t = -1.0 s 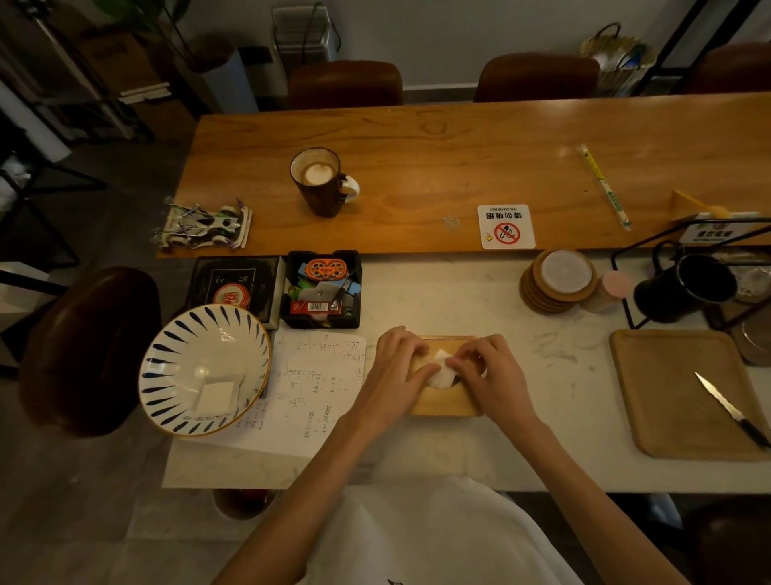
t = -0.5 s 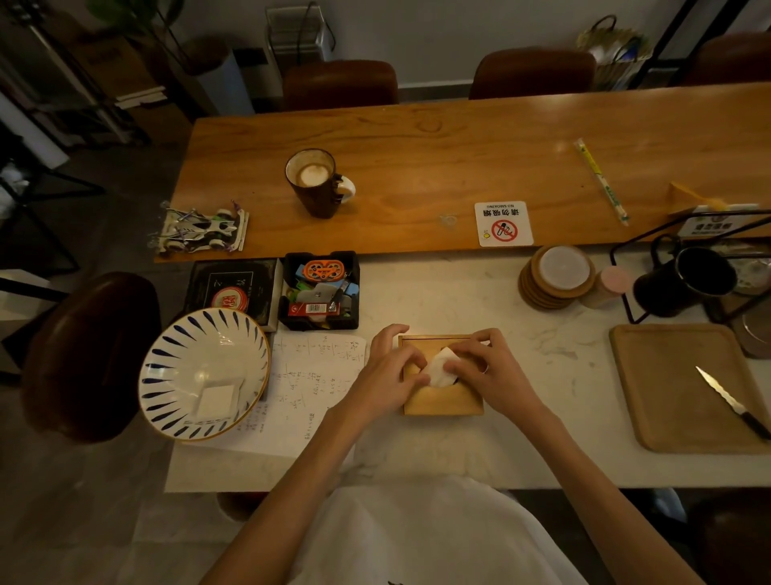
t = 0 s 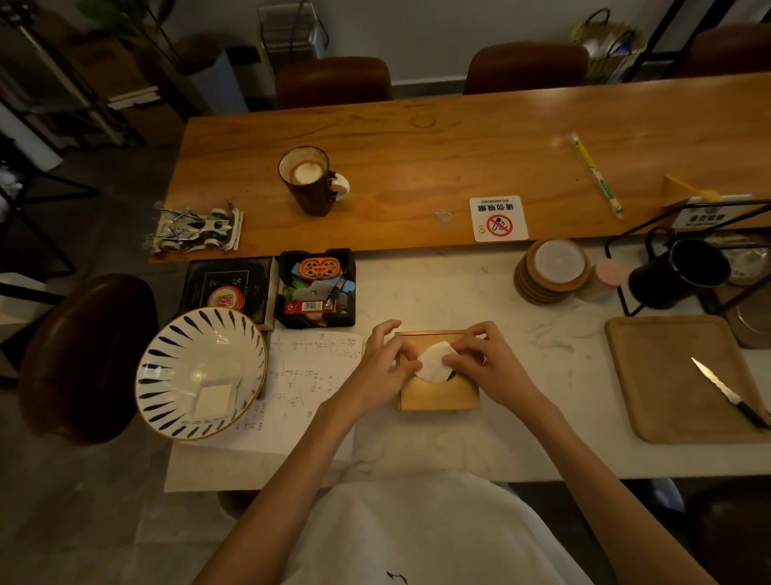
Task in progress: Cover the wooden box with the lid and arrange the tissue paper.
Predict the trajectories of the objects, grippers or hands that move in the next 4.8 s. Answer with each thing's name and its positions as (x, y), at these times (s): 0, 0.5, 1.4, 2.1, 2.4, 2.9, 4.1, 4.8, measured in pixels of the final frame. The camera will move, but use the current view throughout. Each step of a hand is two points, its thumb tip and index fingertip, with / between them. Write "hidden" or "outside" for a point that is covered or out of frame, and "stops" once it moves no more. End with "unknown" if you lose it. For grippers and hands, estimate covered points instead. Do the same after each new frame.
square wooden tissue box with lid: (437, 370) (437, 370) (437, 370) (437, 370) (437, 370) (437, 370) (435, 262) (435, 263)
white tissue paper: (435, 362) (436, 362) (437, 363) (434, 362) (433, 362) (433, 361) (431, 257) (432, 257)
left hand: (419, 361)/(415, 362) (417, 363)/(413, 366) (431, 348)/(429, 348) (428, 353)/(427, 350) (423, 354)/(424, 353) (394, 349)/(390, 337) (397, 256)/(424, 252) (440, 296)/(394, 248)
right hand: (447, 359)/(448, 353) (452, 365)/(459, 362) (449, 335)/(449, 344) (442, 346)/(441, 338) (442, 345)/(440, 342) (496, 338)/(474, 333) (481, 239)/(447, 247) (439, 300)/(471, 247)

